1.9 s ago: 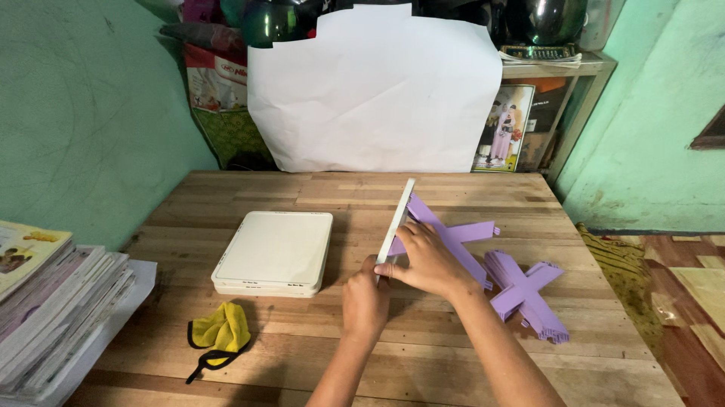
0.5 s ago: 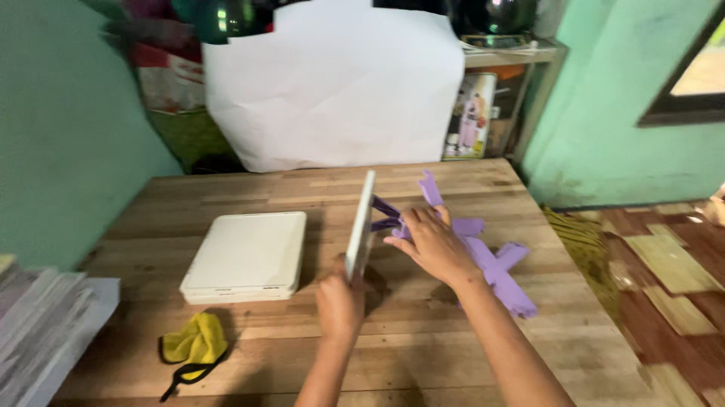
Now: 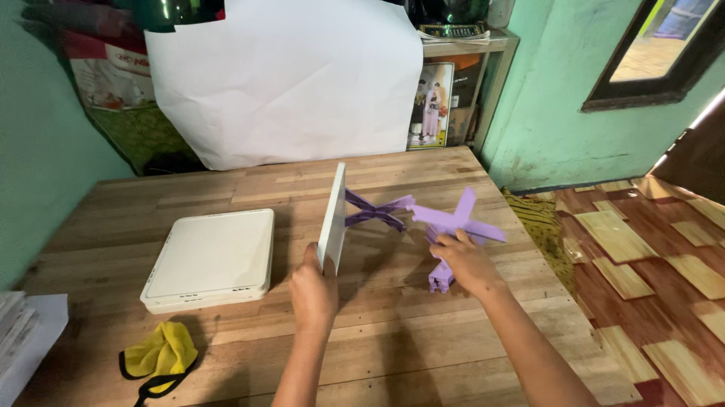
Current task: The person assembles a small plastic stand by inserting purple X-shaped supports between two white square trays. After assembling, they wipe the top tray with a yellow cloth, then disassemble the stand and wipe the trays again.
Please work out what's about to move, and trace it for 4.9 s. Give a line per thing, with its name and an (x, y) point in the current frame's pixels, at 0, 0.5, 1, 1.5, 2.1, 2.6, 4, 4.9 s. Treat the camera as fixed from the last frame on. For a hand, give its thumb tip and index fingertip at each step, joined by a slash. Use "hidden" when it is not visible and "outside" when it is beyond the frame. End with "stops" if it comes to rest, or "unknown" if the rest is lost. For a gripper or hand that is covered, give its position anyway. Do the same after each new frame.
white square tray: (334, 218) (331, 221) (331, 219) (332, 219) (334, 221) (339, 236) (337, 210) (352, 234)
purple X-shaped support: (458, 224) (460, 251) stops
purple X-shaped support: (375, 211) (374, 213) (372, 213) (374, 214) (377, 205) (395, 178) (394, 146) (399, 181)
left hand: (324, 256)/(318, 245) (323, 255)/(317, 249) (323, 256)/(315, 245) (325, 255)/(319, 249) (325, 264)/(318, 249) (337, 293)/(332, 281) (325, 274)/(322, 262) (335, 327)/(343, 278)
right hand: (447, 259)/(432, 249) (490, 291)/(459, 280) (463, 277)/(478, 253) (473, 274)/(480, 265) (429, 223)/(436, 217) (335, 217)/(345, 192) (299, 225)/(341, 177) (341, 253)/(360, 198)

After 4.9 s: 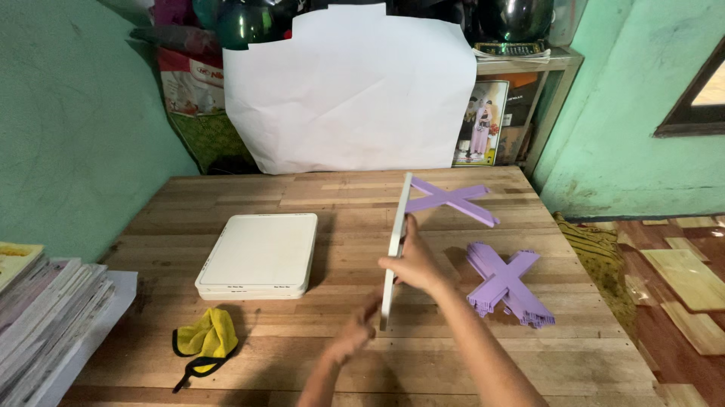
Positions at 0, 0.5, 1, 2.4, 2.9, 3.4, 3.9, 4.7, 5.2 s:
white square tray: (397, 245) (386, 245) (378, 254) (397, 226) (396, 227) (394, 231) (380, 215) (375, 221) (385, 219)
purple X-shaped support: (447, 198) (437, 216) (428, 223) (423, 289) (426, 290) (429, 267) (428, 238) (453, 242) (471, 243)
left hand: (373, 334)/(384, 288) (388, 221)/(373, 217) (376, 242)/(380, 234) (384, 268)/(381, 252) (390, 271)/(381, 254) (372, 278)/(370, 260) (366, 267)/(365, 262) (364, 264)/(359, 262) (369, 265)/(365, 258)
right hand: (385, 263)/(407, 211) (362, 292)/(388, 246) (400, 220)/(405, 214) (408, 216)/(394, 259) (410, 211)/(411, 262) (407, 203)/(426, 203) (360, 259)/(383, 239) (374, 264)/(405, 246) (408, 263)/(421, 242)

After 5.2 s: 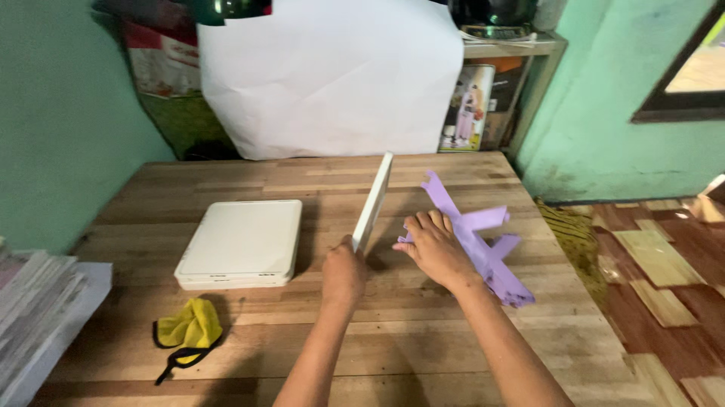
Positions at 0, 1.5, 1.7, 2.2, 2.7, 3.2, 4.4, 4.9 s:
white square tray: (373, 203) (362, 207) (363, 209) (369, 206) (356, 213) (345, 251) (381, 241) (374, 246)
purple X-shaped support: (460, 225) (516, 247) (517, 251) (488, 249) (487, 257) stops
yellow cloth with black trim: (189, 328) (189, 328) (189, 328) (189, 328) (189, 328) (189, 328) (218, 295) (336, 253)
left hand: (357, 249)/(353, 243) (350, 241)/(344, 243) (349, 242)/(344, 242) (355, 242)/(349, 242) (339, 242)/(332, 236) (295, 278)/(297, 267) (229, 292)/(214, 288) (353, 270)/(339, 236)
right hand: (397, 247)/(410, 226) (512, 267)/(544, 263) (513, 271)/(532, 273) (506, 275)/(514, 261) (493, 269)/(511, 251) (406, 233)/(395, 231) (407, 266)/(413, 246) (432, 249)/(405, 245)

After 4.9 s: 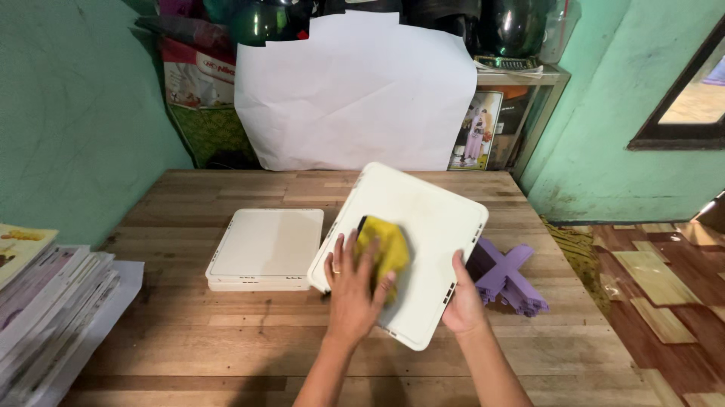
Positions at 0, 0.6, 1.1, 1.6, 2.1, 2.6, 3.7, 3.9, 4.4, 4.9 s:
white square tray: (402, 251) (382, 260) (400, 247) (376, 262) (386, 258) (387, 260) (413, 256) (426, 258) (438, 233) (412, 245)
yellow cloth with black trim: (382, 251) (422, 265) (376, 249) (454, 219) (456, 239) (458, 224) (431, 216) (391, 221) (400, 238) (433, 220)
left hand: (390, 269)/(377, 238) (441, 287)/(426, 247) (396, 262)/(370, 229) (474, 242)/(467, 202) (476, 261)/(468, 226) (477, 250)/(468, 209) (453, 241)/(438, 199) (413, 233)/(394, 198) (423, 256)/(401, 220) (452, 239)/(434, 206)
right hand: (458, 254)/(430, 251) (465, 255)/(426, 248) (481, 246)/(440, 233) (473, 249)/(445, 241) (479, 249)/(449, 239) (482, 247)/(454, 240) (501, 244)/(464, 238) (509, 247)/(472, 242) (526, 226)/(477, 217) (497, 224)/(457, 226)

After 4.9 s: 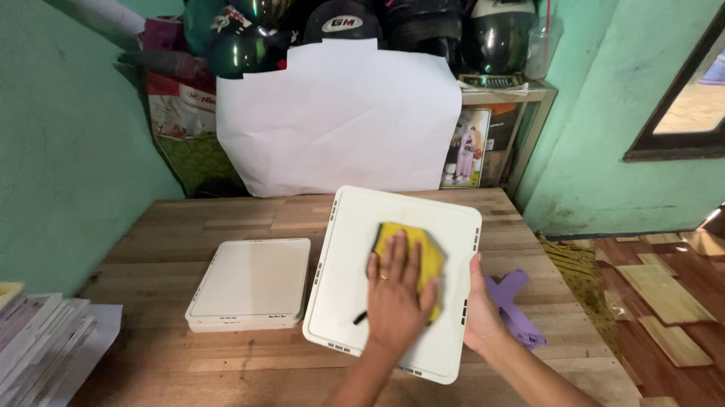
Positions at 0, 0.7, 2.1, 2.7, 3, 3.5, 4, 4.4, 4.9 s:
white square tray: (393, 280) (384, 286) (393, 285) (373, 318) (378, 309) (422, 261) (400, 273) (402, 291) (386, 275)
yellow cloth with black trim: (409, 258) (436, 245) (384, 228) (428, 229) (398, 229) (343, 252) (318, 251) (348, 243) (442, 225)
left hand: (432, 276)/(412, 239) (462, 266)/(445, 226) (409, 236)/(383, 202) (451, 232)/(428, 216) (406, 213)/(392, 210) (339, 235)/(336, 249) (321, 233)/(313, 260) (361, 231)/(343, 230) (464, 235)/(437, 219)
right hand: (481, 257)/(441, 257) (476, 259)/(440, 257) (480, 258)/(440, 255) (436, 281)/(421, 297) (441, 278)/(418, 291) (489, 246)/(454, 244) (480, 254)/(471, 236) (451, 264)/(445, 250) (456, 262)/(452, 243)

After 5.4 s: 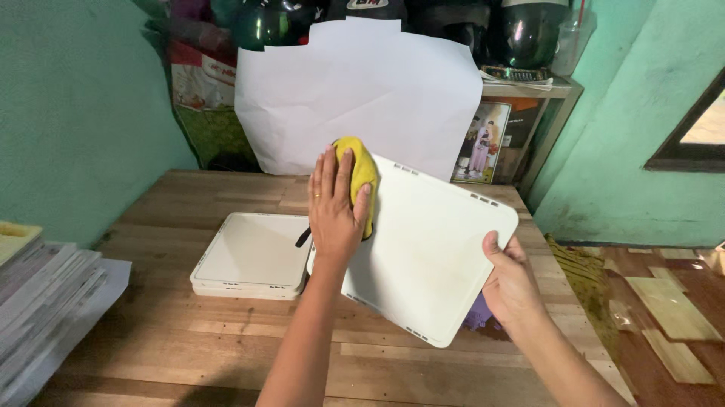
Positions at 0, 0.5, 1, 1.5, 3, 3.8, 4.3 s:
white square tray: (413, 245) (437, 216) (422, 243) (401, 252) (425, 235) (386, 257) (412, 238)
yellow cloth with black trim: (356, 179) (435, 238) (383, 208) (467, 228) (398, 258) (422, 214) (451, 252)
left hand: (366, 185)/(347, 153) (462, 274)/(449, 229) (411, 226)/(390, 188) (490, 271)/(486, 223) (395, 260)/(385, 234) (440, 225)/(433, 188) (478, 268)/(464, 225)
right hand: (490, 233)/(480, 218) (524, 224)/(513, 213) (513, 227)/(490, 220) (515, 229)/(475, 221) (481, 233)/(461, 237) (464, 256)/(430, 251) (497, 238)/(452, 233)

